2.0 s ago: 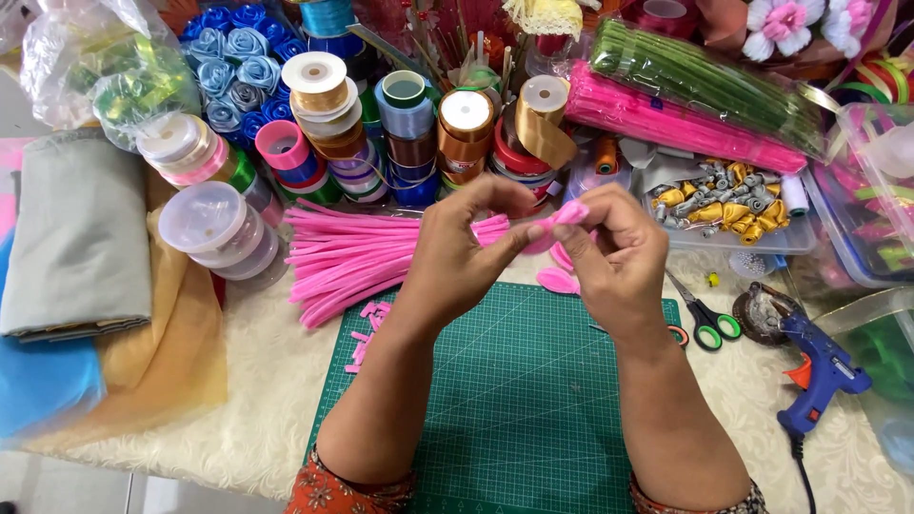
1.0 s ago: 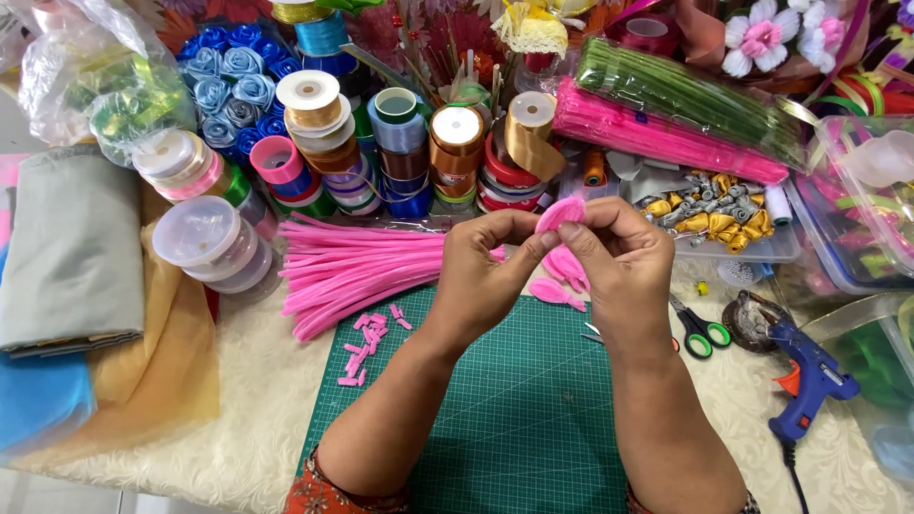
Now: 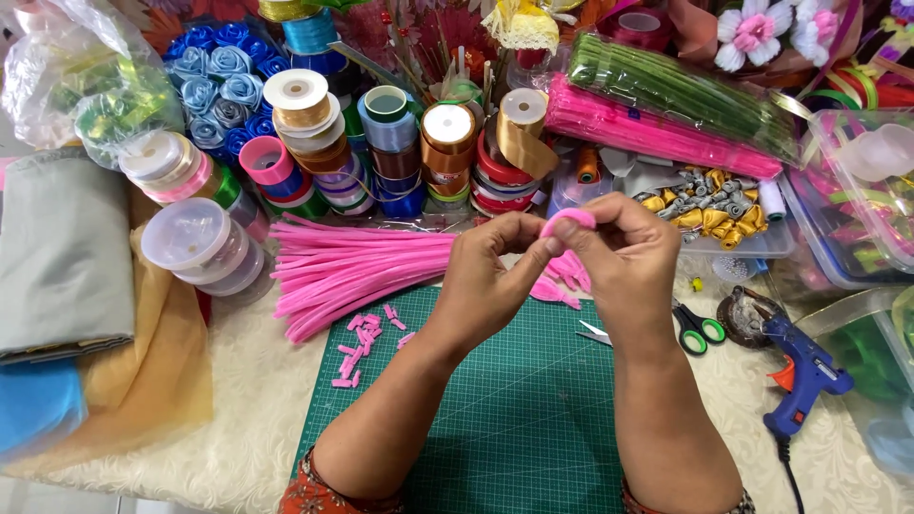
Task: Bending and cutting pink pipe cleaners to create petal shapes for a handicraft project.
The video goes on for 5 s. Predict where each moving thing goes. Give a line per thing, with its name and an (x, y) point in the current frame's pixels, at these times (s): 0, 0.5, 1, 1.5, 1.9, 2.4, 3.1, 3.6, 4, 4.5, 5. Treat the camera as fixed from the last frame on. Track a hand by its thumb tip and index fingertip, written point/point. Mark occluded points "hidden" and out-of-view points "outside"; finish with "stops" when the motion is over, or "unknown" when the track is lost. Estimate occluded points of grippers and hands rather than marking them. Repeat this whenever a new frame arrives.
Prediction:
pink pipe cleaner petal: (567, 221) (581, 226) (570, 227) (560, 218) (537, 223) (535, 225) (536, 224) (541, 225) (542, 223) (546, 226) (549, 228)
left hand: (555, 240)/(561, 240) (567, 249)/(571, 254) (570, 249)/(571, 262) (567, 236)/(564, 221) (541, 236)/(545, 236) (537, 234)/(545, 234) (526, 235)/(535, 235) (533, 236)/(540, 240) (532, 233)/(541, 229) (531, 233)/(537, 236) (536, 241)/(543, 241)
right hand: (551, 214)/(561, 227) (562, 210)/(581, 226) (574, 198)/(586, 208) (556, 217)/(559, 228) (548, 224)/(545, 231) stops

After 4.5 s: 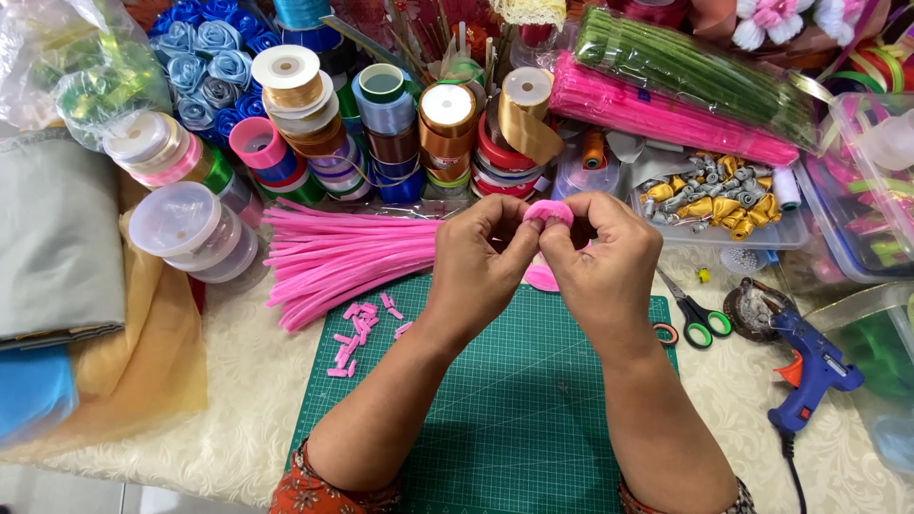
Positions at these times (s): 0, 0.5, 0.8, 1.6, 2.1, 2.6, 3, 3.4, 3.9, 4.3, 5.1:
pink pipe cleaner petal: (547, 214) (550, 217) (548, 215) (556, 224) (556, 224) (566, 214) (570, 217) (561, 221) (570, 222) (583, 211) (570, 195)
left hand: (532, 222)/(538, 225) (537, 231)/(543, 230) (533, 227)/(542, 226) (537, 232)/(553, 235) (530, 225)/(541, 236) (553, 244)/(564, 252) (551, 248)/(554, 256) (559, 248)/(557, 262) (569, 248)/(571, 260) (571, 244)/(571, 257) (545, 220)/(546, 223)
right hand: (555, 215)/(550, 220) (553, 215)/(546, 221) (548, 218)/(541, 218) (545, 221)/(544, 224) (556, 219)/(548, 223) (539, 226)/(551, 222) (533, 220)/(554, 225) (558, 195)/(569, 198) (572, 185)/(580, 192) (598, 173)/(603, 181) (564, 190)/(566, 188)

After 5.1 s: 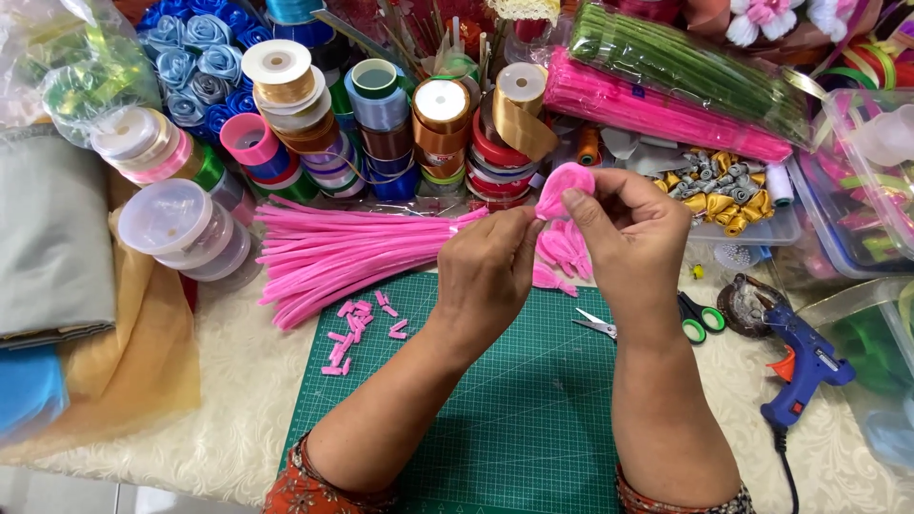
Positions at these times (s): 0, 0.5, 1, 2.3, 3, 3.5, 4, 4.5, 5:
pink pipe cleaner petal: (564, 191) (556, 177) (513, 207) (494, 217) (500, 224) (479, 257) (483, 270) (467, 264) (475, 271)
black scissors with orange-lined handles: (608, 328) (608, 328) (608, 328) (608, 328) (621, 339) (628, 346) (567, 294) (518, 290) (517, 292)
left hand: (540, 217)/(540, 220) (529, 209)/(536, 213) (529, 224)/(524, 193) (531, 221)/(528, 204) (516, 226)/(520, 203) (484, 261)/(484, 265) (488, 270)/(494, 265) (479, 264)/(480, 257) (486, 273)/(488, 266)
right hand: (558, 186)/(560, 184) (526, 207)/(535, 200) (504, 234)/(511, 245) (529, 220)/(535, 228) (647, 366)/(656, 338) (653, 362)/(661, 345) (573, 329)/(590, 323) (529, 327)/(554, 308) (531, 326)/(558, 308)

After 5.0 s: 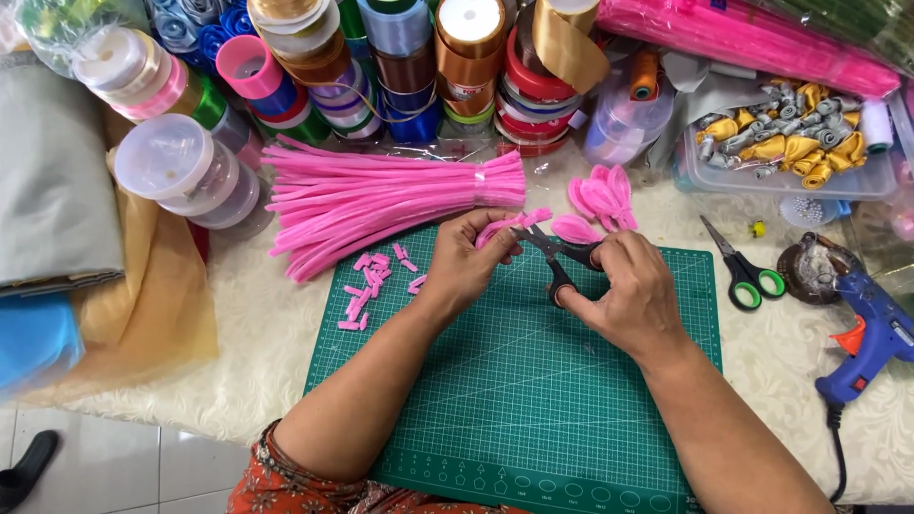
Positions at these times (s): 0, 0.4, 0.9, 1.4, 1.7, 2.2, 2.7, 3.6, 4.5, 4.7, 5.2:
pink pipe cleaner petal: (504, 226) (504, 235) (493, 239) (488, 237) (485, 223) (487, 220) (486, 217) (493, 229) (498, 238) (492, 239) (481, 246)
black scissors with orange-lined handles: (554, 251) (551, 256) (540, 264) (533, 264) (544, 255) (544, 253) (546, 252) (540, 258) (538, 258) (532, 260) (527, 270)
left hand: (517, 228)/(520, 220) (517, 240)/(524, 228) (511, 250)/(517, 240) (504, 245)/(508, 241) (498, 229)/(502, 224) (501, 223)/(504, 220) (499, 220)/(502, 215) (510, 227)/(513, 232) (515, 240)/(516, 240) (509, 243)/(508, 243) (500, 248)/(500, 249)
right hand: (563, 286)/(596, 269) (563, 294)/(594, 275) (545, 305)/(583, 289) (539, 294)/(574, 297) (545, 295)/(573, 281) (549, 296)/(581, 280) (550, 296)/(586, 280) (548, 293)/(582, 276) (541, 296)/(572, 285) (538, 299)/(570, 293) (535, 296)/(565, 304)

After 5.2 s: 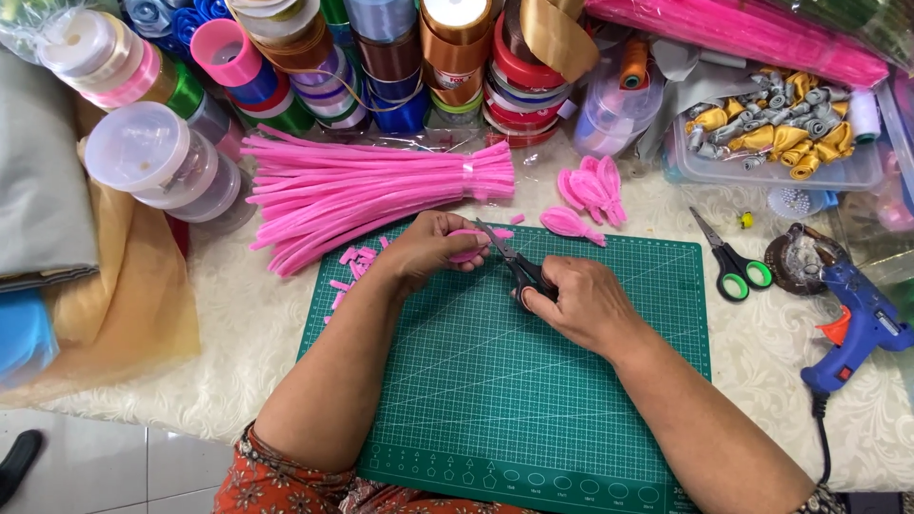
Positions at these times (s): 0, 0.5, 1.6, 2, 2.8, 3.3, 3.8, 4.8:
pink pipe cleaner petal: (468, 238) (469, 215) (485, 214) (482, 221) (471, 241) (464, 249) (466, 217) (483, 241)
black scissors with orange-lined handles: (514, 263) (534, 245) (532, 247) (528, 246) (512, 263) (509, 273) (530, 243) (522, 260)
left hand: (488, 241)/(487, 242) (485, 216)/(488, 213) (497, 212)/(499, 209) (498, 220)/(500, 218) (485, 248)/(487, 250) (481, 255)/(482, 255) (483, 217)/(484, 214) (503, 245)/(508, 240)
right hand: (523, 290)/(553, 297) (538, 286)/(569, 276) (537, 287)/(562, 281) (533, 286)/(568, 272) (517, 300)/(554, 301) (520, 303)/(552, 312) (537, 287)/(567, 270) (528, 298)/(554, 283)

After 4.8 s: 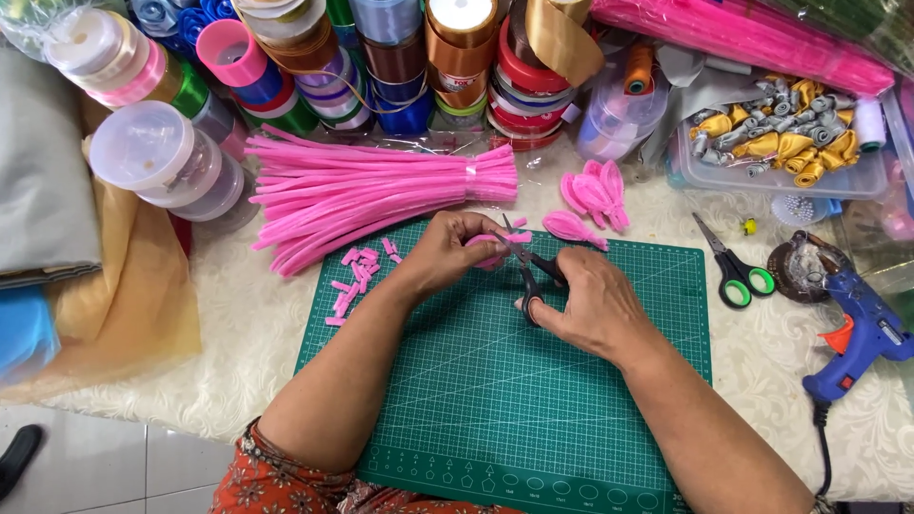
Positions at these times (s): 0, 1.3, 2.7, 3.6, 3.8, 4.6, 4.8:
pink pipe cleaner petal: (487, 244) (474, 256) (454, 222) (505, 258) (516, 239) (567, 243) (568, 244)
black scissors with orange-lined handles: (526, 264) (518, 273) (567, 312) stops
left hand: (507, 249)/(512, 244) (494, 256)/(492, 253) (478, 222)/(479, 221) (531, 268)/(531, 262) (543, 259)/(537, 239) (566, 271)/(559, 275) (563, 267)/(559, 278)
right hand: (531, 302)/(557, 287) (523, 306)/(559, 317) (599, 334)/(596, 287) (541, 270)/(541, 279) (557, 254)/(549, 265) (565, 241)/(567, 251) (562, 242)/(567, 249)

